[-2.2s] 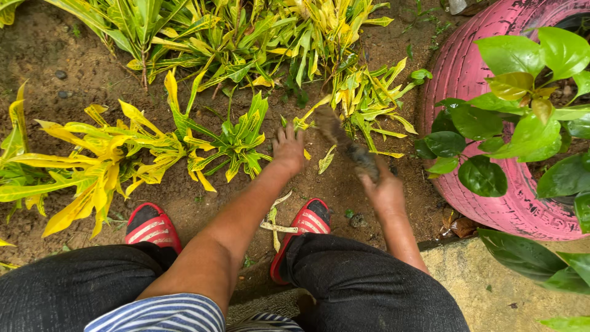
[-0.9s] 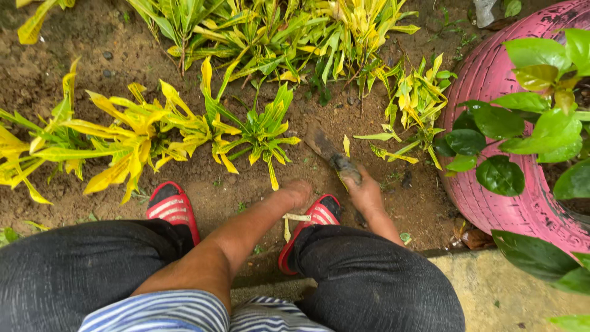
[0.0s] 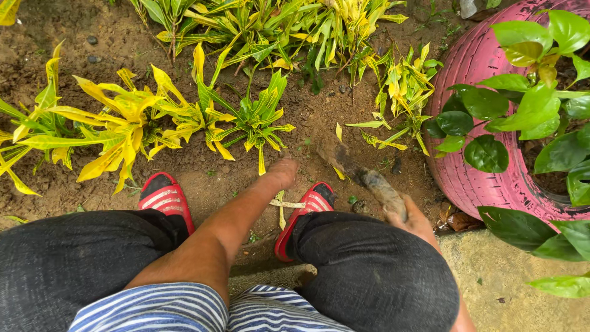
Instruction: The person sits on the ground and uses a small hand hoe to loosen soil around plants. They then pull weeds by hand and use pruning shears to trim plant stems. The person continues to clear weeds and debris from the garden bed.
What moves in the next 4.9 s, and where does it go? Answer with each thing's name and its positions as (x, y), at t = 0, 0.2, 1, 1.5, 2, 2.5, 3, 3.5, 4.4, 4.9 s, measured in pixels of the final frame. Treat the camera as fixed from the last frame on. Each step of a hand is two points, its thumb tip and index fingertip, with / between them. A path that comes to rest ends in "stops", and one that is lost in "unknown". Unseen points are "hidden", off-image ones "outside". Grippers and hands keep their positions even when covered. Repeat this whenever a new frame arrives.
broad-bladed digging knife: (360, 175) (340, 158) (330, 153) (361, 159) (327, 157) (328, 147) (327, 150) (333, 140) (326, 140) (327, 153)
left hand: (293, 178)/(294, 171) (291, 180)/(292, 172) (297, 157)/(298, 142) (286, 144)/(291, 128) (280, 146)/(297, 117) (285, 142)/(295, 108) (287, 143)/(294, 115) (286, 156)/(294, 139) (293, 147)/(292, 114) (293, 148)/(291, 120)
right hand: (383, 211)/(395, 193) (357, 187)/(370, 175) (346, 173)/(359, 162) (386, 191)/(395, 167) (346, 178)/(359, 169) (341, 162)/(360, 146) (347, 178)/(357, 154) (347, 151)/(357, 141) (345, 155)/(351, 141) (349, 181)/(357, 159)

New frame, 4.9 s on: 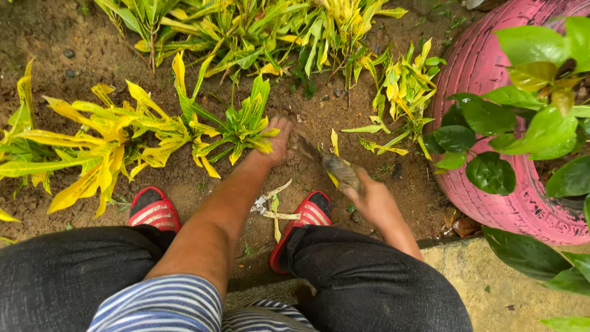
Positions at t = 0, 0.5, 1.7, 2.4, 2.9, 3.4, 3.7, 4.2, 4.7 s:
broad-bladed digging knife: (325, 160) (329, 144) (331, 173) (336, 174) stops
bunch of yellow croton cuttings: (348, 18) (348, 18) (348, 18) (348, 18) (348, 18) (348, 18) (348, 18) outside outside
left hand: (290, 154)/(289, 124) (289, 152)/(289, 119) (292, 158)/(290, 124) (315, 157)/(311, 137) (308, 138)/(316, 108) (302, 117)/(308, 100) (278, 95)/(284, 80) (268, 88)/(269, 78) (324, 47)/(297, 43)
right hand: (348, 191)/(356, 167) (344, 159)/(357, 142) (346, 208)/(359, 186) (362, 174)/(366, 157) (372, 147)/(373, 118) (335, 106)/(344, 96) (332, 88)/(346, 81) (331, 65)/(330, 57) (304, 64)/(303, 60)

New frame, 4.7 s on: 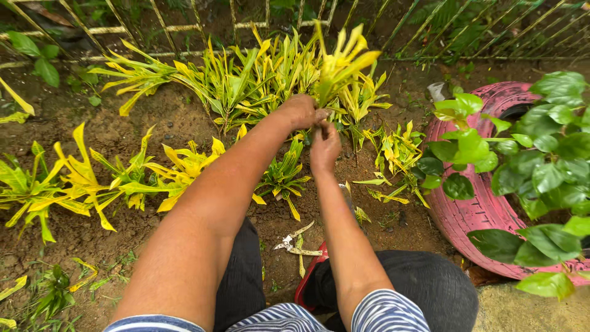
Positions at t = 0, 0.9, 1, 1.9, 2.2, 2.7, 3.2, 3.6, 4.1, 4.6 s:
white-handled pruning shears: (292, 243) (292, 243) (292, 243) (318, 199) (345, 165) (348, 162) (353, 162) (360, 159) stops
bunch of yellow croton cuttings: (337, 70) (335, 83) (328, 82) (330, 50) (338, 55) (359, 70) (363, 76) (373, 80) (374, 81) (388, 88)
left hand: (328, 115)/(311, 115) (324, 117)/(329, 115) (320, 114)/(323, 111) (313, 95)/(318, 93) (320, 103)/(324, 102) (331, 120)/(337, 118) (338, 123)/(343, 124) (345, 126)/(350, 125) (349, 119)/(344, 115) (346, 128)/(342, 123)
right hand: (315, 128)/(315, 126) (317, 202)/(316, 198) (309, 229)/(305, 220) (319, 218)/(326, 204) (335, 180)/(348, 160) (336, 176)/(351, 158) (339, 174)/(355, 157) (345, 173)/(351, 162) (345, 176)/(376, 156) (347, 180)/(378, 157)

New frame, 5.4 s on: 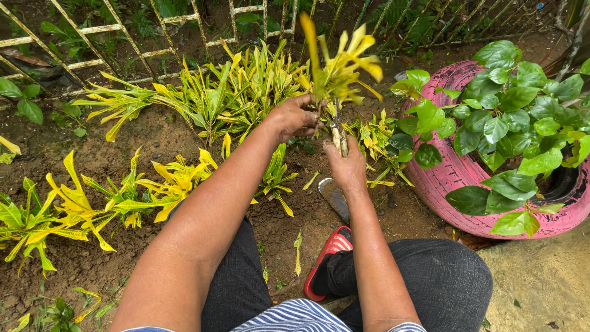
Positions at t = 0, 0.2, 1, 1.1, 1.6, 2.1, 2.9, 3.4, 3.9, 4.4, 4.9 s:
bunch of yellow croton cuttings: (336, 74) (312, 70) (305, 51) (312, 47) (327, 50) (332, 55) (329, 52) (356, 83) (360, 60) stops
left hand: (319, 118)/(325, 103) (314, 108)/(315, 93) (317, 113)/(318, 104) (316, 113)/(317, 104) (309, 113)/(315, 102) (313, 116)/(320, 102) (313, 116)/(322, 105) (319, 110)/(321, 106) (319, 112)/(318, 102) (314, 114)/(314, 107) (316, 114)/(318, 108)
right hand: (327, 145)/(340, 138) (325, 149)/(342, 135) (321, 144)/(321, 147) (328, 142)/(325, 145) (324, 145)/(316, 140) (326, 142)/(317, 143) (321, 143)/(322, 145) (336, 140)/(318, 141) (331, 138)/(312, 141) (334, 136)/(315, 146) (328, 135)/(317, 144)

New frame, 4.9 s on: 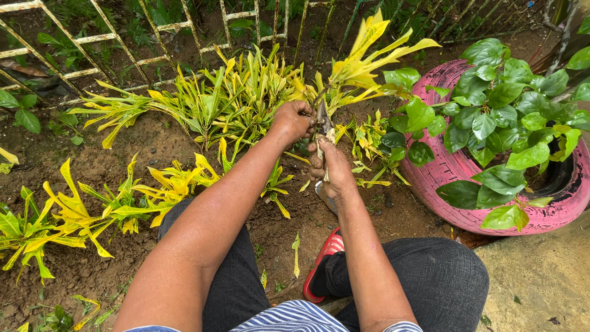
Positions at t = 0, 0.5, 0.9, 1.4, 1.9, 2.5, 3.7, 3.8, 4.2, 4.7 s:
white-handled pruning shears: (325, 134) (350, 135) (354, 136) (351, 137) (336, 142) (377, 133) (369, 140) (368, 139) (371, 142) (372, 143)
bunch of yellow croton cuttings: (355, 70) (327, 54) (343, 68) (301, 76) (301, 87) (312, 71) (376, 105) (370, 107) (375, 112) (383, 112)
left hand: (311, 121)/(312, 116) (315, 122)/(317, 114) (324, 126)/(327, 117) (323, 126)/(333, 123) (319, 138)/(316, 142) (314, 124)/(315, 114) (325, 149)/(322, 141) (317, 151)/(321, 141) (318, 146)/(324, 138) (324, 144)/(335, 134)
right hand: (323, 141)/(312, 150) (333, 143)/(339, 134) (334, 144)/(332, 136) (333, 147)/(329, 136) (323, 153)/(325, 149) (353, 135)/(358, 130) (347, 134)/(348, 130) (344, 135)/(345, 129) (350, 132)/(348, 130) (360, 128)/(354, 124)

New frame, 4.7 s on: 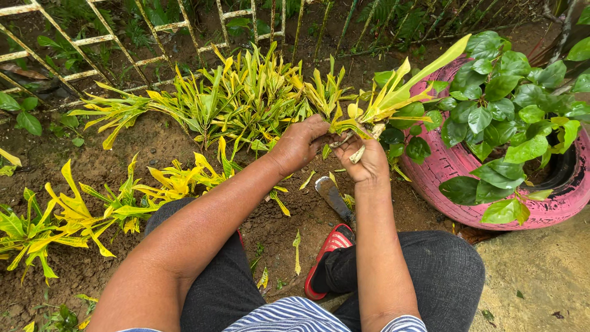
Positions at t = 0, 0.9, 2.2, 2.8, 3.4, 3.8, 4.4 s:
white-handled pruning shears: (371, 138) (357, 125) (369, 126) (321, 129) (284, 150) (303, 141) (309, 134)
bunch of yellow croton cuttings: (380, 107) (328, 78) (366, 86) (276, 53) (236, 76) (250, 96) (244, 121)
left hand: (322, 141)/(332, 131) (312, 135)/(310, 127) (327, 145)/(326, 139) (298, 105)/(293, 98) (284, 105)/(280, 99) (299, 119)/(303, 113) (298, 116)/(303, 110)
right hand: (358, 124)/(352, 120) (334, 131)/(338, 121) (347, 127)/(346, 125) (337, 124)/(306, 136) (302, 137)/(264, 156) (323, 131)/(286, 144) (330, 127)/(288, 133)

